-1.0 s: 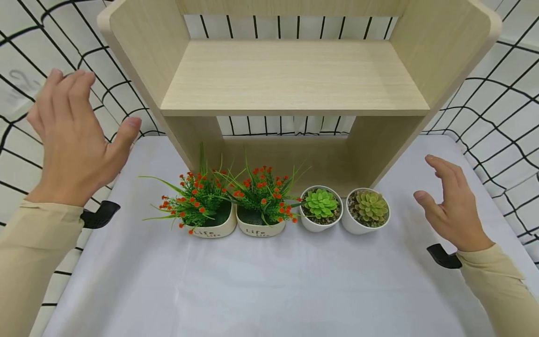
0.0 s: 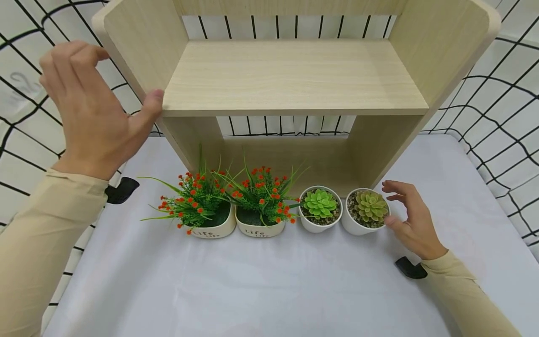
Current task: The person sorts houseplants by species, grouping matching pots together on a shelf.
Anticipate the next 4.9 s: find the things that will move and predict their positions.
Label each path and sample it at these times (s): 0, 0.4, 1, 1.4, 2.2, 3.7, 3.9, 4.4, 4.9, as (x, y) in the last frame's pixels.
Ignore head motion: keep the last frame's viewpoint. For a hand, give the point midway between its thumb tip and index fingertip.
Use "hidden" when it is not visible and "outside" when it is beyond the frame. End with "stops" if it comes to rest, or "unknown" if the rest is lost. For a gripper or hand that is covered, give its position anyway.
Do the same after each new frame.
olive-green succulent in white pot: (365, 212) (365, 212) (366, 211) (367, 212) (367, 212) (376, 205) (378, 203) (380, 198) (383, 186)
left hand: (127, 74) (128, 76) (125, 79) (123, 79) (124, 79) (128, 84) stops
right hand: (371, 198) (356, 205) (356, 210) (355, 211) (356, 213) (365, 205) (366, 202) (369, 195) (373, 184)

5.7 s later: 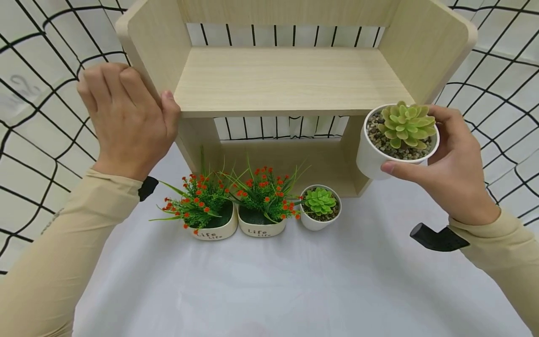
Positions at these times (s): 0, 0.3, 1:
olive-green succulent in white pot: (398, 140) (400, 122) (408, 74)
right hand: (386, 140) (391, 121) (400, 65)

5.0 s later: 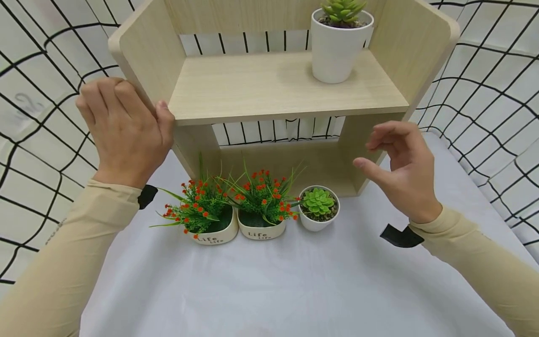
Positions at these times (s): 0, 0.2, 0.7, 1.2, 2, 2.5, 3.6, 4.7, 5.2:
bright green succulent in white pot: (318, 208) (318, 208) (318, 208) (318, 208) (318, 207) (318, 207) (324, 208) (337, 189) (328, 164)
right hand: (352, 147) (347, 168) (327, 192) (316, 197) (311, 205) (311, 207) (317, 205) (332, 185) (326, 158)

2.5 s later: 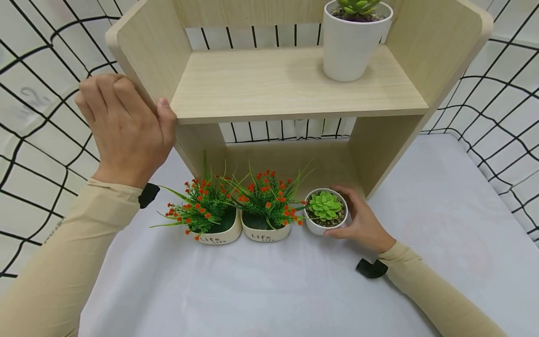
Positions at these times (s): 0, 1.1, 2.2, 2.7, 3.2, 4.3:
bright green succulent in white pot: (325, 212) (332, 213) (347, 196) (337, 171) (304, 132) (260, 18)
right hand: (317, 210) (324, 209) (341, 190) (336, 162) (309, 118) outside

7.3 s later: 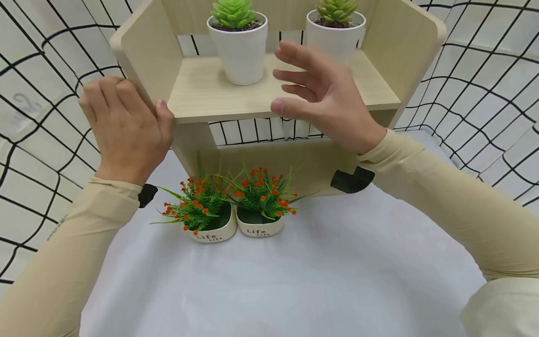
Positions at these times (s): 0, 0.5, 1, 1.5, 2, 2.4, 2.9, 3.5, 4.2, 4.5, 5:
orange flowers in cream oval pot: (259, 203) (259, 203) (259, 203) (259, 203) (259, 203) (259, 203) (260, 203) (260, 203) (275, 183) (283, 169) (294, 155)
right hand: (268, 76) (290, 132) (309, 165) (303, 191) (283, 198) (271, 203) (262, 211) (260, 211) (274, 195) (281, 183) (291, 165)

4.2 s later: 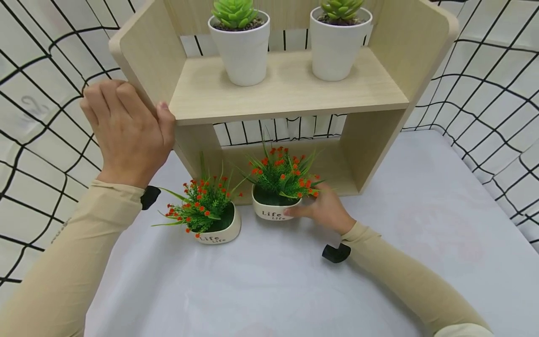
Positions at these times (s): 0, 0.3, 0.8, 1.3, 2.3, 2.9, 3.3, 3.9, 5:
orange flowers in cream oval pot: (278, 184) (286, 170) (298, 156) (309, 153) (317, 150) stops
right hand: (277, 197) (284, 184) (295, 166) (304, 164) (319, 158) (321, 176) (303, 194) (253, 215) (215, 216)

